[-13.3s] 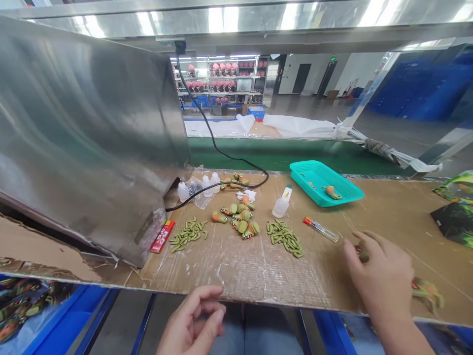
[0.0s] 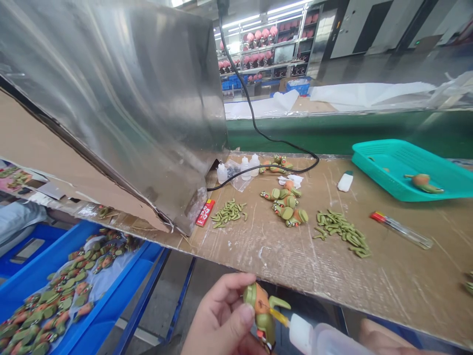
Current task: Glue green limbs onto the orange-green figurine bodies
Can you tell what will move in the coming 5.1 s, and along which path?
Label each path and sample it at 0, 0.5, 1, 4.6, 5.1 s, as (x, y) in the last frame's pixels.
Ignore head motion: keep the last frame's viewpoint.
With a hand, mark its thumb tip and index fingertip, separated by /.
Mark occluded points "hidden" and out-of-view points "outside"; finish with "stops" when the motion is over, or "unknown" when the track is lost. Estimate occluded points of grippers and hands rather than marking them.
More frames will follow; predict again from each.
orange-green figurine: (261, 312) (258, 304) (250, 295) hidden hidden
small green limb: (279, 302) (274, 293) (265, 283) hidden hidden
left hand: (255, 306)/(254, 280) (254, 304)/(250, 280) (248, 290)/(245, 271) unknown

